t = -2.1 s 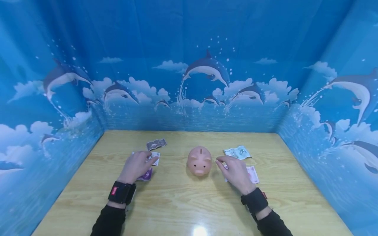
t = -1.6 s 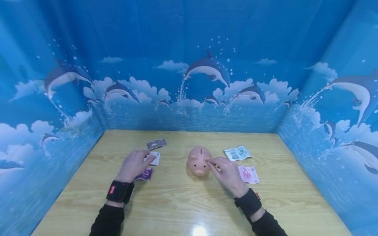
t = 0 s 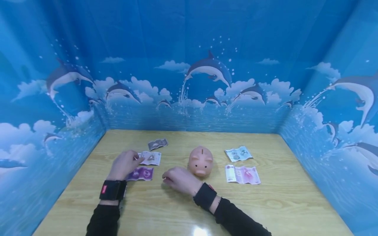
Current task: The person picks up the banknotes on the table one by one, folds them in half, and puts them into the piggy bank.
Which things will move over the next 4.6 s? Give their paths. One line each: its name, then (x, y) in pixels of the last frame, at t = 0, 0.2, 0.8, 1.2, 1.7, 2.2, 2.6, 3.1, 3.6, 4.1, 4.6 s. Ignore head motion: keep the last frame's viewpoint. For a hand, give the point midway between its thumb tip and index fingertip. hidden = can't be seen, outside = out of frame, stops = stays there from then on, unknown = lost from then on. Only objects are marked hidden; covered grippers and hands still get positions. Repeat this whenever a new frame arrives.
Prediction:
purple banknote: (141, 174) (141, 174) (141, 174) (141, 174) (142, 176) (142, 175) (143, 175) (145, 172) (147, 169) (154, 162) (158, 160)
left hand: (141, 161) (138, 163) (135, 169) (135, 172) (137, 174) (137, 173) (139, 173) (138, 171) (142, 165) (150, 160) (152, 159)
right hand: (162, 180) (159, 181) (157, 178) (156, 178) (153, 180) (152, 179) (155, 178) (155, 171) (157, 169) (161, 160) (163, 159)

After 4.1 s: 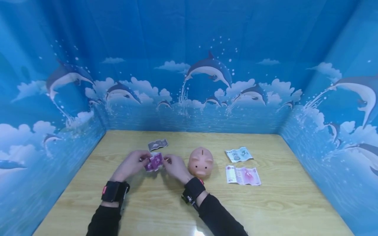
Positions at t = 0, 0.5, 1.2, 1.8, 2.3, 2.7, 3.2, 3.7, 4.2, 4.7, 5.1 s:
purple banknote: (154, 163) (157, 161) (162, 153) (164, 151) (164, 151) (164, 152) (165, 153) stops
left hand: (150, 160) (152, 159) (153, 148) (152, 148) (158, 149) (159, 151) (160, 153) stops
right hand: (160, 160) (163, 160) (167, 155) stops

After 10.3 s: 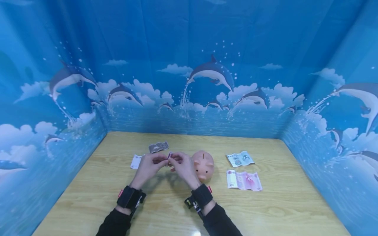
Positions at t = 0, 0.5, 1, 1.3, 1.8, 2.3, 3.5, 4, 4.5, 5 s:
purple banknote: (170, 156) (171, 155) (172, 155) (173, 154) (176, 153) (175, 152) (198, 152) (207, 150) stops
left hand: (168, 160) (168, 161) (168, 160) (169, 161) (171, 160) (172, 159) (190, 154) (195, 154) (198, 154) (201, 156)
right hand: (168, 159) (168, 158) (168, 157) (169, 157) (170, 157) (170, 156) (194, 155) (203, 151) stops

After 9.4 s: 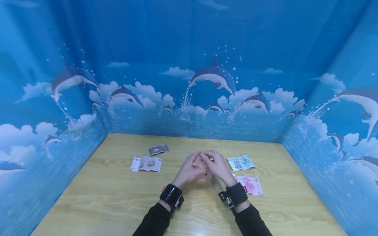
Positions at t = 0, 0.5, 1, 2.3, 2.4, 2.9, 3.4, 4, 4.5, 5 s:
left hand: (203, 160) (203, 160) (203, 160) (203, 160) (203, 160) (203, 160) (200, 159) (188, 160) (180, 163) (177, 162)
right hand: (200, 155) (200, 156) (200, 157) (201, 157) (201, 157) (203, 155) (202, 156) (195, 159) (185, 165) (180, 166)

